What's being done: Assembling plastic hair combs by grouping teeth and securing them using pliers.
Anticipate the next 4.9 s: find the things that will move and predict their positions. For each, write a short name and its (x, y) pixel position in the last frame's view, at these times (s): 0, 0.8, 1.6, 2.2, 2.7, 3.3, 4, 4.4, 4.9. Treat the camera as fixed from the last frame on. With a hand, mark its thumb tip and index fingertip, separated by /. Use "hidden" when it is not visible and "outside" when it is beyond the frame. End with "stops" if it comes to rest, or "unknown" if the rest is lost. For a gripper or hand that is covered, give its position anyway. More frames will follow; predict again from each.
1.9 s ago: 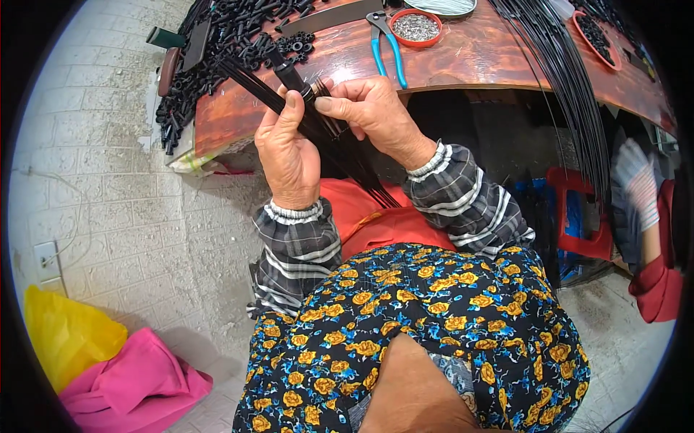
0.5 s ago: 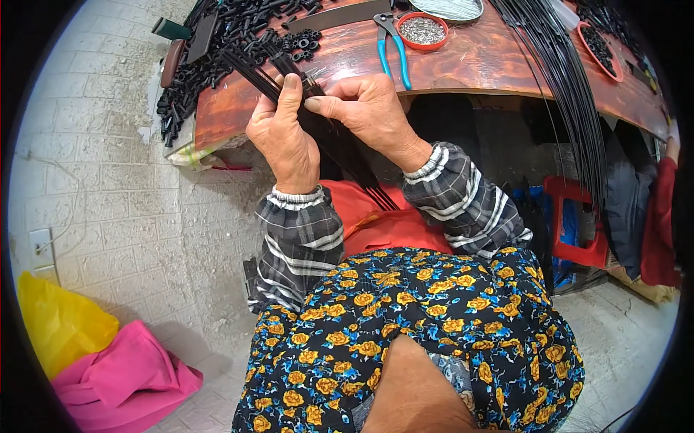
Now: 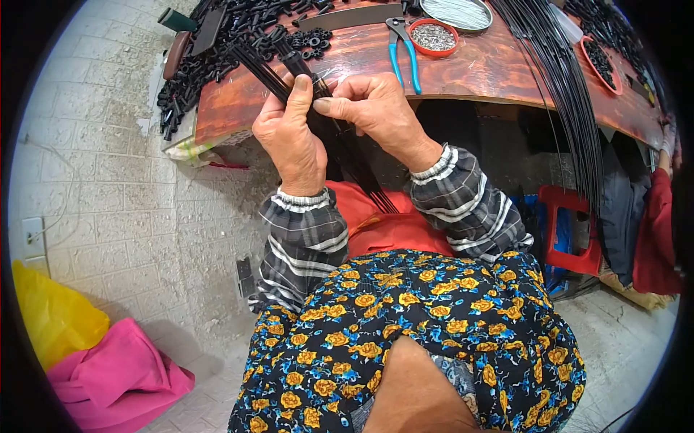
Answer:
left hand: (300, 81)/(301, 76) (296, 83)/(301, 77) (291, 77)/(299, 72) (285, 85)/(300, 76) (284, 80)/(301, 72) (280, 85)/(302, 78) (290, 90)/(329, 83) (285, 96)/(318, 80) (280, 95)/(316, 75)
right hand: (317, 108)/(330, 112) (321, 106)/(334, 116) (312, 106)/(327, 115) (312, 110)/(325, 112) (311, 107)/(330, 113) (315, 103)/(331, 108) (329, 119)/(315, 95) (324, 112)/(315, 87) (329, 100)/(333, 109)

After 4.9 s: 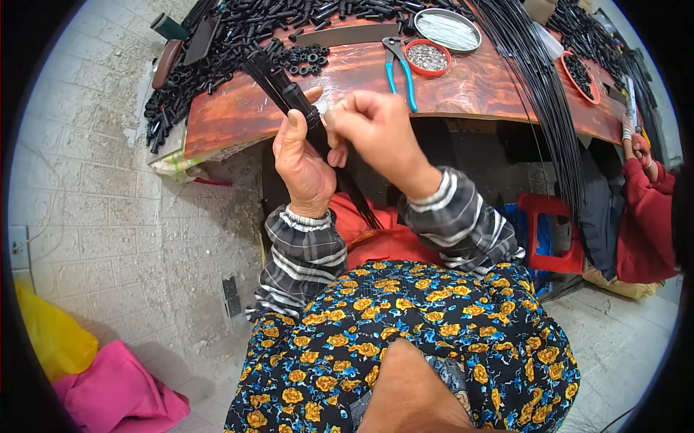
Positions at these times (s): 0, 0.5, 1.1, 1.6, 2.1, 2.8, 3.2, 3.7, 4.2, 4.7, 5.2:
bundle of thin black rods with plastic hub: (317, 136) (314, 144) (296, 142) (298, 141) (304, 137) (308, 135) (308, 137) (317, 134) (321, 135) (330, 141) (332, 140)
blue-handled pliers: (398, 65) (398, 65) (391, 71) (386, 92) (369, 130) (364, 110) (372, 112) (369, 108) (381, 107) (393, 130) (399, 130)
left hand: (284, 110)/(318, 91) (281, 119)/(311, 96) (257, 127)/(291, 103) (264, 123)/(297, 99) (248, 113)/(315, 94) (255, 107)/(331, 98) (253, 108)/(331, 98) (262, 103)/(340, 96) (261, 109)/(335, 94) (274, 113)/(354, 116) (280, 112)/(357, 116)
right hand: (332, 116)/(335, 125) (331, 123)/(336, 113) (397, 112)/(395, 98) (414, 113)/(407, 87) (395, 151)/(376, 115) (399, 120)/(370, 82) (403, 125)/(375, 85) (399, 109)/(366, 72) (396, 104)/(399, 86) (427, 148)/(411, 128) (417, 161)/(412, 125)

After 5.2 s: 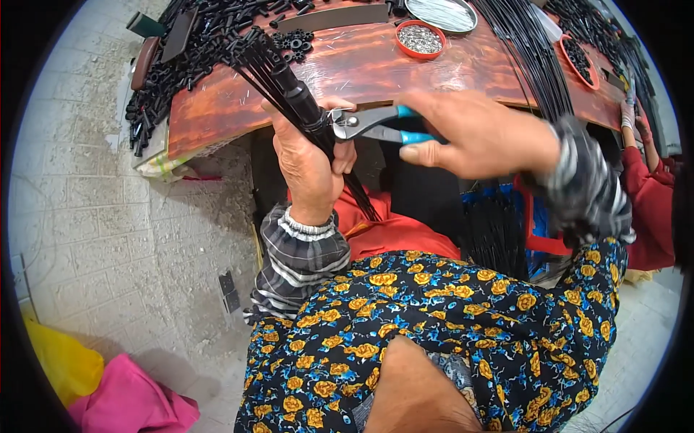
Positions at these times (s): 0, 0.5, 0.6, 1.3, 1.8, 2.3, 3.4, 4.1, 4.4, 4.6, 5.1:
bundle of thin black rods with plastic hub: (321, 134) (315, 133) (318, 132) (313, 130) (321, 122) (296, 133) (305, 141) (302, 140) (305, 139) (305, 139) (308, 145)
blue-handled pliers: (395, 123) (395, 140) (395, 130) (380, 121) (388, 91) (369, 113) (364, 83) (364, 89) (364, 88) (366, 87) (371, 118)
left hand: (262, 109)/(347, 107) (265, 110)/(348, 107) (259, 109)/(350, 106) (260, 104)/(346, 95) (265, 91)/(346, 83) (233, 110)/(312, 76) (259, 131)/(320, 87) (256, 131)/(318, 90) (259, 129)/(322, 87) (259, 128)/(321, 88) (256, 140)/(331, 95)
right hand: (413, 153)/(406, 114) (426, 186)/(422, 164) (419, 152)/(416, 125) (379, 143)/(399, 125) (408, 85)/(417, 77) (381, 126)/(387, 109) (387, 67)/(358, 45) (374, 84)/(369, 61) (378, 80)/(365, 52) (381, 79)/(364, 51) (359, 132)/(375, 110)

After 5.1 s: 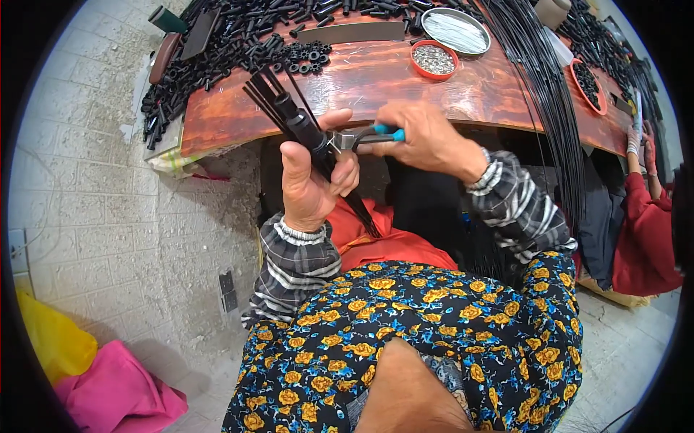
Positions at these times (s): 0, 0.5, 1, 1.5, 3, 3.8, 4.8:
bundle of thin black rods with plastic hub: (321, 156) (322, 146) (319, 144) (315, 146) (341, 152) (346, 148) (331, 140)
blue-handled pliers: (383, 134) (383, 116) (380, 114) (373, 126) (426, 131) (428, 158) (390, 141)
left hand: (273, 147)/(347, 109) (286, 128)/(339, 98) (289, 121)/(337, 99) (284, 120)/(329, 101) (373, 150)/(369, 114) (368, 153)/(384, 122) (285, 108)/(358, 101)
right hand: (370, 147)/(387, 126) (396, 123)/(383, 91) (410, 118)/(390, 80) (385, 131)/(388, 105) (442, 153)/(423, 126) (464, 199)/(453, 195) (390, 154)/(402, 148)

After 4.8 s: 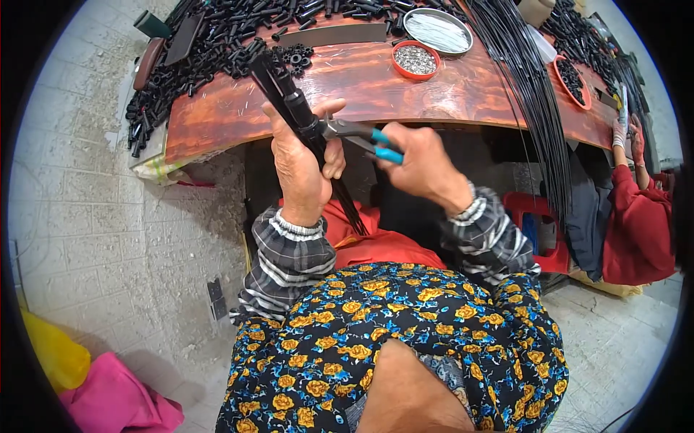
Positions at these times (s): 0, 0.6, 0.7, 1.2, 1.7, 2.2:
bundle of thin black rods with plastic hub: (314, 142) (319, 133) (320, 130) (324, 125) (325, 124) (333, 129)
blue-handled pliers: (373, 142) (402, 41) (396, 45) (404, 39) (410, 31) (467, 57)
left hand: (267, 111)/(340, 103) (273, 99)/(348, 100) (275, 99)/(349, 100) (286, 92)/(349, 93) (288, 93)/(350, 94) (288, 95)/(357, 98)
right hand: (374, 155)/(386, 149) (421, 61)/(420, 53) (405, 60)/(415, 53) (424, 56)/(422, 52) (421, 57)/(421, 52) (421, 90)/(419, 81)

